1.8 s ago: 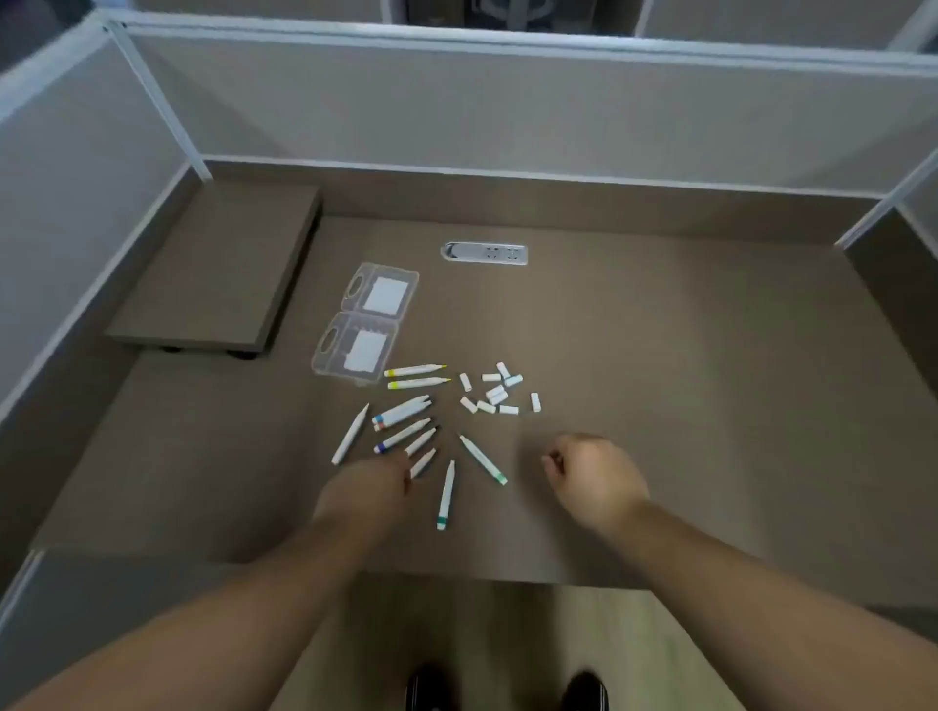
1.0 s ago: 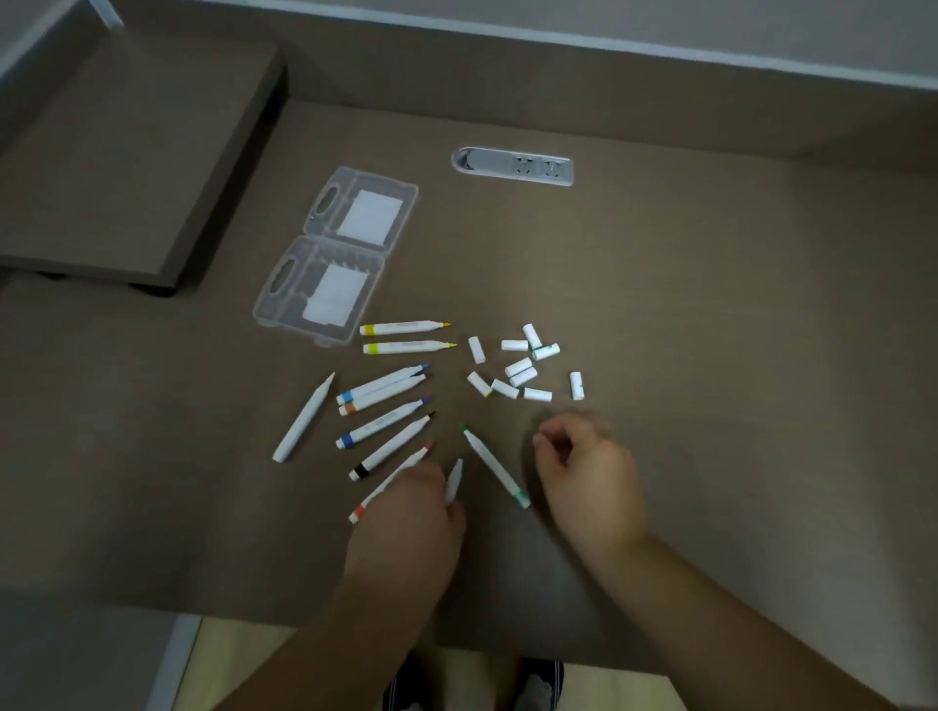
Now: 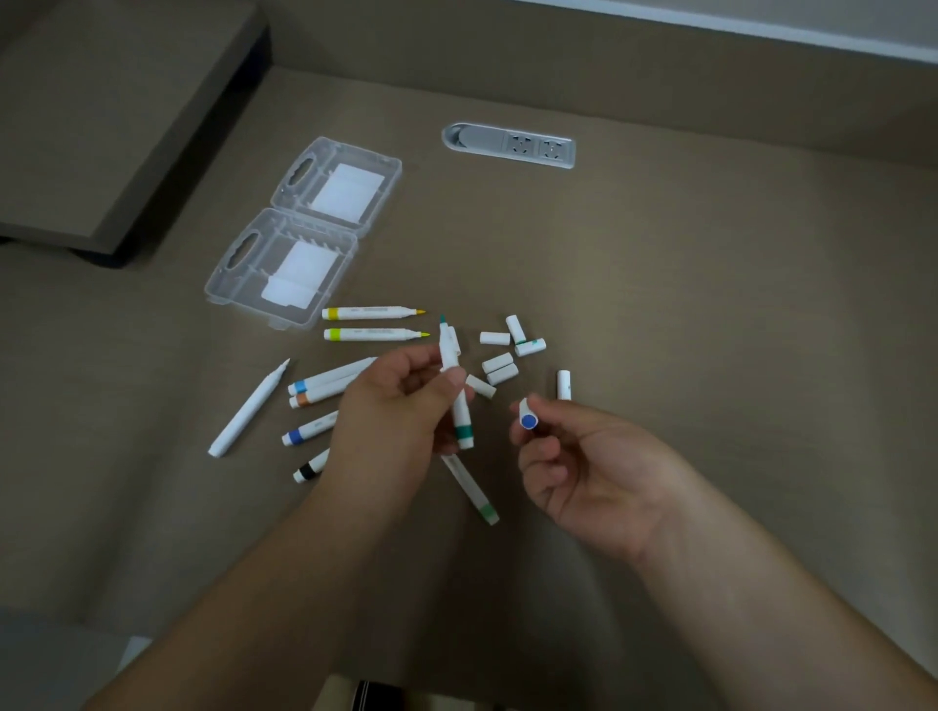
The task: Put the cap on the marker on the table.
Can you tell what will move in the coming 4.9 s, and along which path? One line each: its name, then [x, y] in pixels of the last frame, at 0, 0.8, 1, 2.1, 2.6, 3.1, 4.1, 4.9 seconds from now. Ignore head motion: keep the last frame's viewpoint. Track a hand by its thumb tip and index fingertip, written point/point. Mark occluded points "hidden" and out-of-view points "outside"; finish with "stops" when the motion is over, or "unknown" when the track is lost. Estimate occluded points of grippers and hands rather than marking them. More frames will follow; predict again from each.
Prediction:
white marker with teal band: [456, 386] [454, 398] [458, 401] [440, 401] [438, 394] [436, 399] [445, 383] [434, 390]
white cap with yellow end: [481, 386] [481, 386] [481, 386] [478, 386] [492, 404] [480, 424] stops
white cap with light blue end: [503, 374] [503, 374] [503, 374] [503, 374] [503, 374] [496, 375] [486, 398] [495, 397]
left hand: [452, 368]/[449, 350] [451, 381]/[457, 379] [455, 383]/[460, 378] [436, 382]/[442, 380] [433, 376]/[437, 372] [431, 382]/[434, 377] [438, 363]/[440, 358] [426, 370]/[430, 365]
right hand: [518, 406]/[514, 411] [552, 379]/[574, 377] [552, 392]/[548, 390] [478, 398]/[485, 395] [483, 408]/[493, 409] [489, 400]/[489, 393] [481, 389]/[484, 390] [496, 357]/[494, 357]

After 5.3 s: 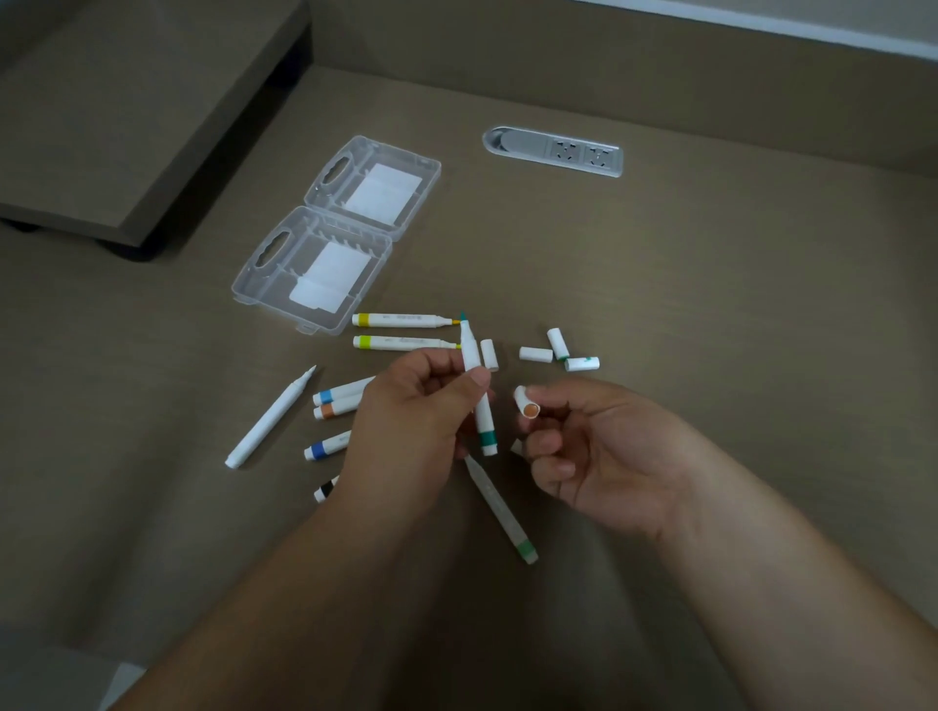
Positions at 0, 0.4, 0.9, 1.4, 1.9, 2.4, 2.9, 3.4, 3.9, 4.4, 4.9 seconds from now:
white marker with teal band: [478, 387] [469, 406] [467, 412] [496, 389] [490, 393] [496, 425] [492, 512] [507, 501] [657, 477] [660, 422] [660, 422]
white marker with green band: [501, 509] [501, 509] [501, 509] [501, 509] [501, 509] [501, 509] [501, 509] [501, 509] [501, 509] [495, 459] [517, 427]
white cap with teal end: [582, 364] [582, 364] [579, 373] [558, 401] [546, 405] [547, 390] [533, 485] [539, 452] [649, 419] stops
left hand: [481, 366]/[482, 362] [471, 387]/[475, 383] [470, 393]/[479, 392] [494, 366]/[497, 364] [490, 375]/[498, 368] [492, 447]/[507, 433] [496, 517]/[514, 514] [529, 522]/[522, 513] [527, 488]/[512, 457] [510, 459]/[514, 447] [518, 408]/[524, 391]
right hand: [517, 402]/[529, 405] [502, 407]/[513, 403] [586, 375]/[579, 374] [545, 392]/[540, 400] [530, 398]/[535, 406] [548, 399]/[542, 385] [523, 488]/[513, 479] [514, 496]/[503, 496] [640, 439]/[647, 447] [599, 442]/[611, 435] [555, 440]/[561, 441]

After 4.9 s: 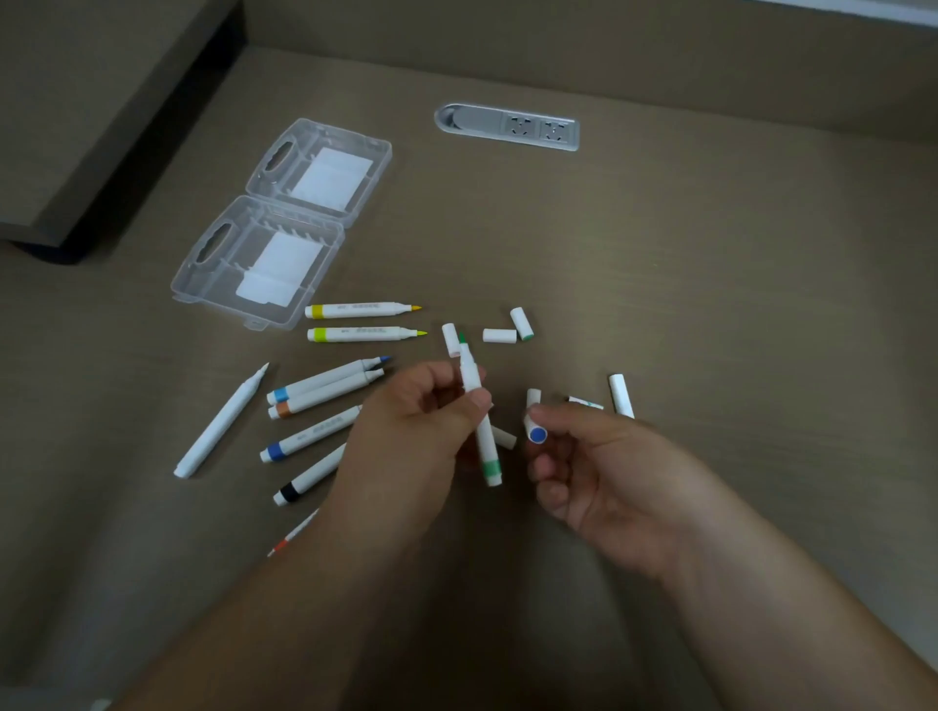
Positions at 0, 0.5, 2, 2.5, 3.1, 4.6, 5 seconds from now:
white marker with green band: [479, 410] [447, 412] [415, 402] [409, 402] [425, 379] [418, 362] [413, 374]
white cap with dark blue end: [536, 431] [537, 449] hidden hidden [543, 462] stops
white cap with light blue end: [533, 399] [533, 399] [480, 462] [490, 461] stops
white cap with orange-brown end: [476, 397] [476, 397] [476, 397] [472, 387] [502, 394] hidden [509, 402]
white marker cap: [500, 336] [500, 336] [500, 336] [500, 336] [500, 336] [471, 365] [469, 382]
left hand: [480, 391]/[486, 372] [450, 390]/[458, 371] [417, 381]/[422, 363] [415, 382]/[417, 361] [429, 356]/[436, 341] [421, 342]/[430, 324] [417, 355]/[426, 339]
right hand: [519, 421]/[526, 421] [529, 450]/[541, 438] [458, 455]/[470, 423] [464, 380]/[474, 386] [496, 377]/[505, 384] [470, 365]/[474, 369] [528, 306]/[539, 296]

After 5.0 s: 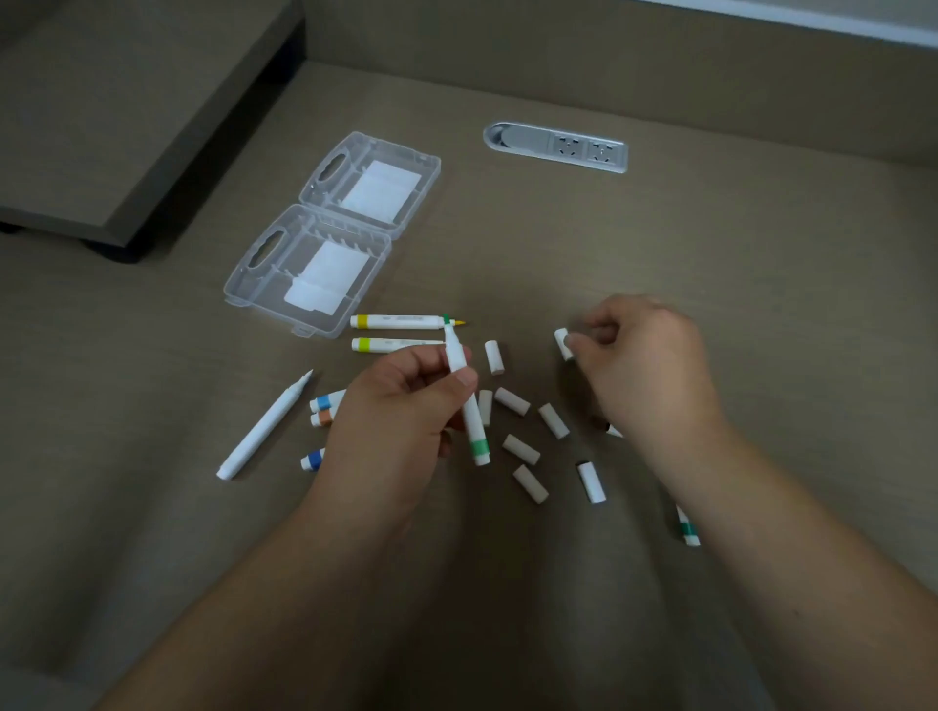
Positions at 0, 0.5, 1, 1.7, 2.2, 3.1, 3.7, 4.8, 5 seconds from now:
white marker with green band: [466, 393] [478, 395] [488, 447] [508, 470] [525, 467] [556, 410] [570, 361] [528, 352] [528, 352]
white marker with red-orange band: hidden hidden hidden hidden hidden hidden [402, 493] [439, 412] [442, 428]
white marker cap: [511, 400] [511, 400] [511, 400] [511, 400] [511, 400] [511, 400] [511, 400] [506, 416] [514, 421]
white cap with green end: [564, 343] [552, 387] [544, 414] [551, 423] [553, 434] [539, 345] [551, 330] stops
left hand: [465, 373]/[474, 356] [477, 370]/[485, 354] [496, 419]/[505, 402] [503, 467]/[530, 444] [516, 460]/[545, 448] [498, 416]/[501, 398] [407, 476]/[397, 467] [434, 387]/[445, 395] [437, 401]/[446, 410]
right hand: [575, 328]/[586, 318] [540, 386]/[553, 391] [543, 421]/[550, 412] [553, 412]/[538, 407] [552, 422]/[537, 417] [542, 436]/[557, 452] [584, 378]/[597, 381] [517, 415]/[511, 415] [519, 417]/[516, 411]

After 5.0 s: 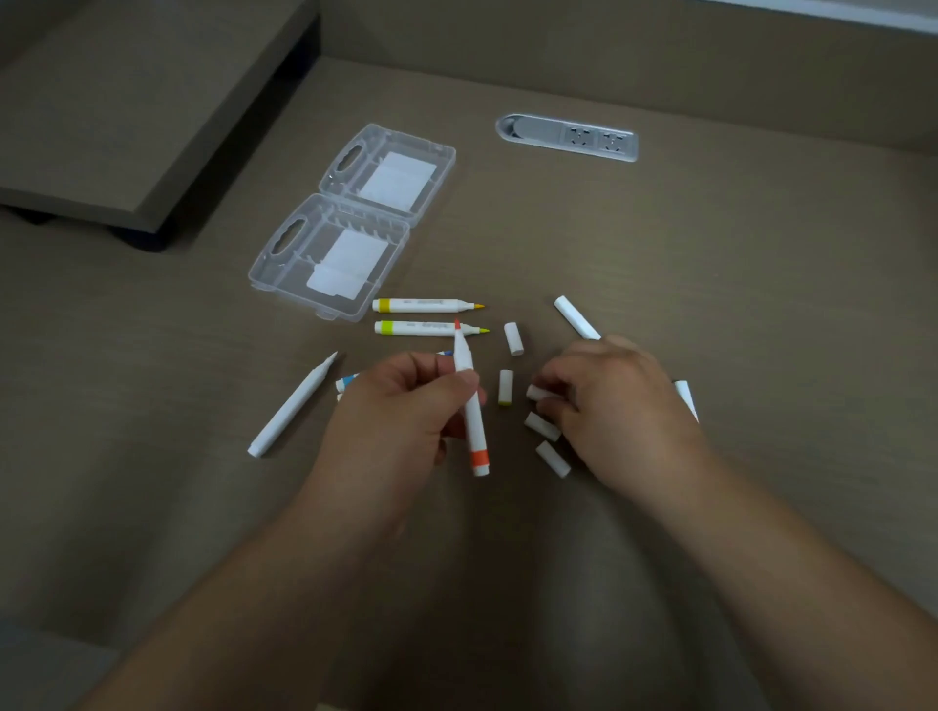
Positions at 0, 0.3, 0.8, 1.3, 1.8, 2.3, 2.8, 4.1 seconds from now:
white marker with red-orange band: [471, 400] [473, 406] [461, 390] [478, 382] [510, 443] [526, 455] [728, 432] [744, 460]
white marker with black band: [366, 475] [366, 475] [366, 475] [366, 475] [366, 475] [366, 475] [366, 475] [537, 409]
white cap with black end: hidden hidden hidden hidden hidden hidden [647, 408] [569, 468]
white cap with red-orange end: [513, 339] [513, 339] [517, 364] [531, 420] [567, 345] [549, 401] [730, 376] [724, 410]
left hand: [465, 375]/[474, 383] [466, 382]/[475, 391] [458, 364]/[467, 371] [473, 356]/[481, 365] [520, 426]/[527, 419] [536, 443]/[544, 441] [424, 409]/[441, 391] [522, 396]/[532, 392]
right hand: [541, 395]/[537, 389] [540, 344]/[526, 339] [518, 369]/[504, 365] [523, 432]/[514, 417] [572, 348]/[572, 320] [544, 400]/[551, 380] [728, 366]/[719, 359] [556, 484]/[559, 470]

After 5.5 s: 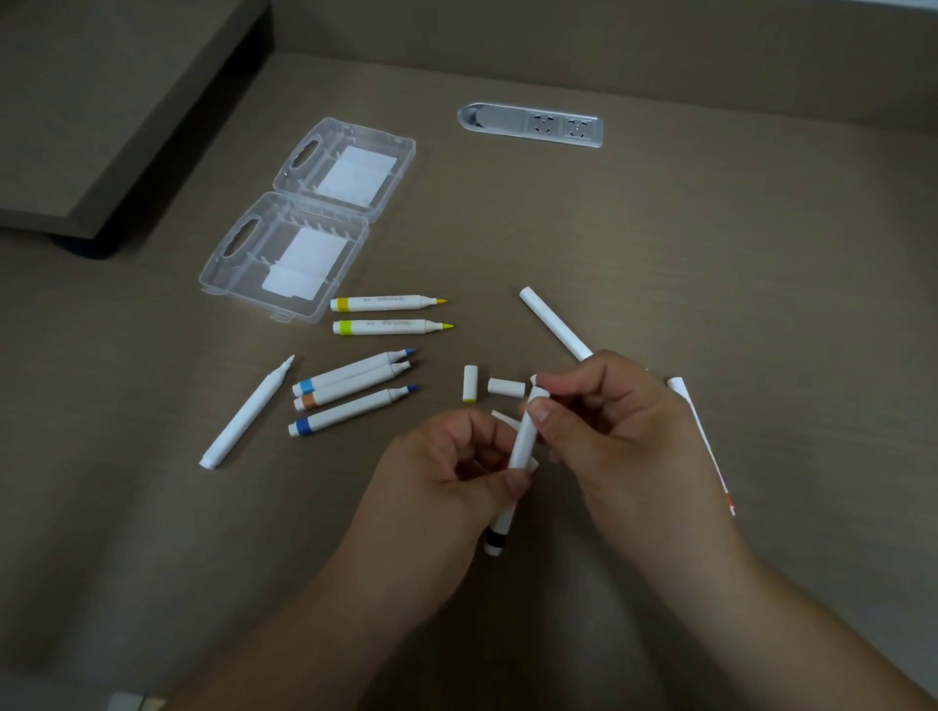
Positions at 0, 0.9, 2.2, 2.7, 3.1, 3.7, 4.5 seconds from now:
white marker with black band: [516, 472] [734, 457] [726, 412] stops
white marker with dark blue band: [352, 410] [352, 410] [505, 448] [517, 433] [517, 441] [532, 441] [610, 454]
white cap with dark blue end: [581, 449] [581, 449] [551, 467] [570, 421] [576, 423] [575, 433] hidden
white cap with black end: [535, 405] [709, 399] stops
left hand: [521, 475]/[526, 452] [347, 430]/[358, 409] [499, 441]/[507, 415] [499, 459]/[515, 438] [505, 458]/[528, 446] [522, 456]/[546, 444] [363, 411]/[363, 385]
right hand: [532, 403]/[538, 394] [709, 401]/[688, 380] [541, 467]/[525, 456] [565, 433]/[559, 419] [557, 429]/[549, 406] [554, 442]/[540, 434] [613, 507]/[650, 513]

